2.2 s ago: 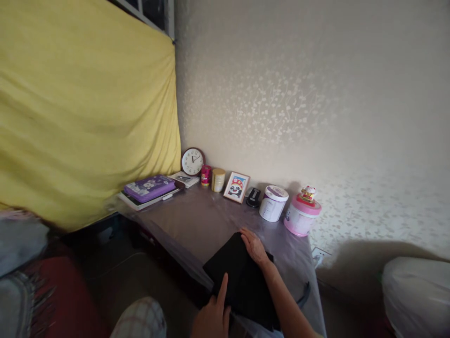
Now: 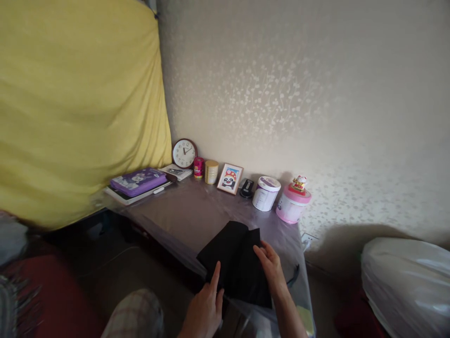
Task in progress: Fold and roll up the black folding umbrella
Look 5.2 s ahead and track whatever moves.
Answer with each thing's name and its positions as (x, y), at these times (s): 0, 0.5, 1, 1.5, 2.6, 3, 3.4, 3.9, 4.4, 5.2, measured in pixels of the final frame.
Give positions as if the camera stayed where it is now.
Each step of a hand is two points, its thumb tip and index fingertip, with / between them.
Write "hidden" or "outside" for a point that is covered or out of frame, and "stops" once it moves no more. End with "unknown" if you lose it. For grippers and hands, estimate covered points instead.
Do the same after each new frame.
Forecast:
right hand: (255, 246)/(256, 241) (232, 233)/(235, 227) (226, 236)/(231, 227) (224, 238)/(222, 233) (215, 257)/(208, 255) (240, 233)/(236, 227) (245, 267)/(238, 261) (266, 264)/(264, 258) (263, 260)/(264, 256) (243, 237)/(245, 231)

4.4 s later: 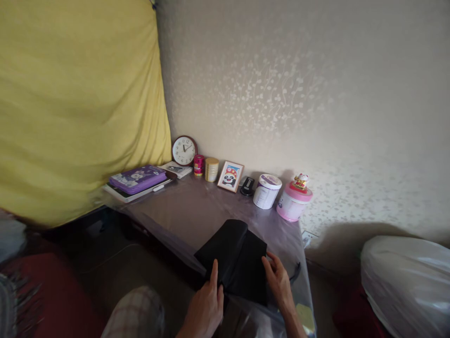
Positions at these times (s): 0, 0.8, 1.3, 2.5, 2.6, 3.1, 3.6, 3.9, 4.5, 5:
left hand: (219, 285)/(215, 261) (219, 285)/(214, 261) (219, 286)/(214, 265) (218, 293)/(217, 261) stops
right hand: (264, 258)/(265, 253) (244, 235)/(246, 229) (227, 233)/(232, 225) (230, 245)/(225, 242) (231, 242)/(226, 238) (231, 233)/(228, 227) (248, 245)/(244, 240) (266, 252)/(265, 247) stops

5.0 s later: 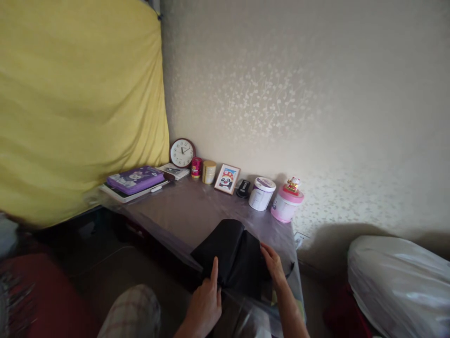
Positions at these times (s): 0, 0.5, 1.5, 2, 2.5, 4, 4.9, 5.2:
black folding umbrella: (231, 258) (229, 257) (226, 255) stops
right hand: (262, 247)/(259, 244) (254, 246)/(253, 248) (245, 230)/(245, 228) (225, 228)/(233, 220) (223, 229)/(228, 220) (227, 245)/(221, 243) (256, 247)/(254, 244) (256, 247)/(255, 243)

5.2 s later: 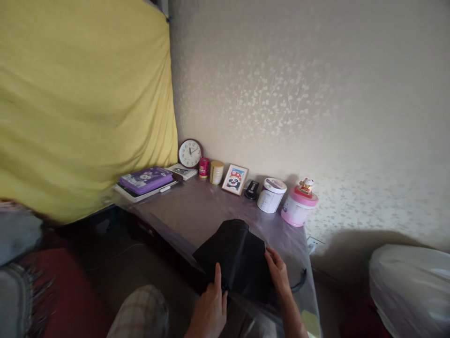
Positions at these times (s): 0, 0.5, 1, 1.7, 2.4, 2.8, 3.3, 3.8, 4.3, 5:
black folding umbrella: (232, 258) (232, 258) (230, 254) (225, 255) (223, 252) (224, 254) (226, 249) (226, 254) stops
right hand: (266, 252)/(265, 248) (261, 249)/(259, 251) (258, 236)/(257, 234) (229, 228)/(232, 223) (230, 244)/(224, 240) (237, 226)/(234, 220) (220, 257)/(215, 257) (263, 252)/(259, 249) (258, 256)/(258, 251) (239, 251)/(239, 244)

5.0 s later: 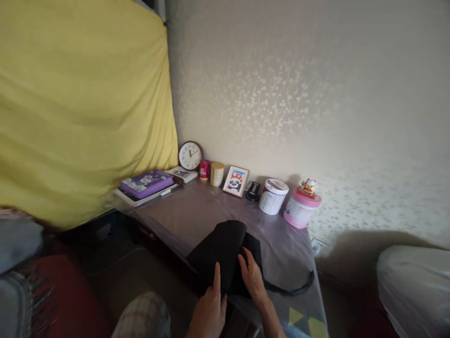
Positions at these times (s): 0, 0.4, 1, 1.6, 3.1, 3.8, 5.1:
black folding umbrella: (226, 257) (226, 255) (231, 254) (234, 257) (245, 266) stops
left hand: (221, 296)/(217, 265) (224, 296)/(217, 263) (223, 299)/(228, 268) (226, 299)/(236, 272) (233, 324)/(230, 301) (252, 314)/(252, 323) (249, 332)/(240, 302)
right hand: (241, 256)/(241, 247) (242, 256)/(242, 249) (239, 255)/(241, 249) (239, 248)/(246, 239) (246, 250)/(261, 246) (248, 251)/(260, 245) (246, 253)/(256, 247)

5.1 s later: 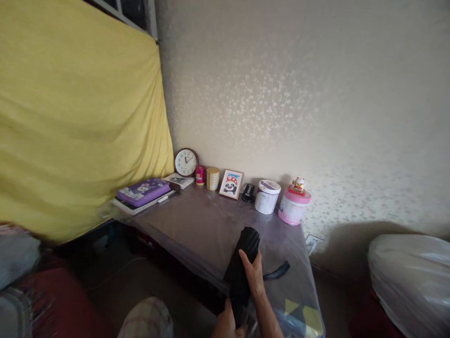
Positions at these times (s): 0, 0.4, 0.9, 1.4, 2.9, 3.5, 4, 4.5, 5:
black folding umbrella: (243, 265) (240, 263) (240, 263) (239, 266) (242, 272) (242, 273) (241, 274) (242, 268) (239, 267)
left hand: (249, 324)/(240, 299) (235, 327)/(224, 298) unknown
right hand: (244, 251)/(253, 245) (239, 248)/(246, 247) (243, 250)/(244, 249) (239, 252)/(243, 250) (244, 255)/(244, 258) (244, 255)/(243, 257) (245, 255)/(242, 257) (241, 254)/(245, 253) (235, 256)/(238, 253)

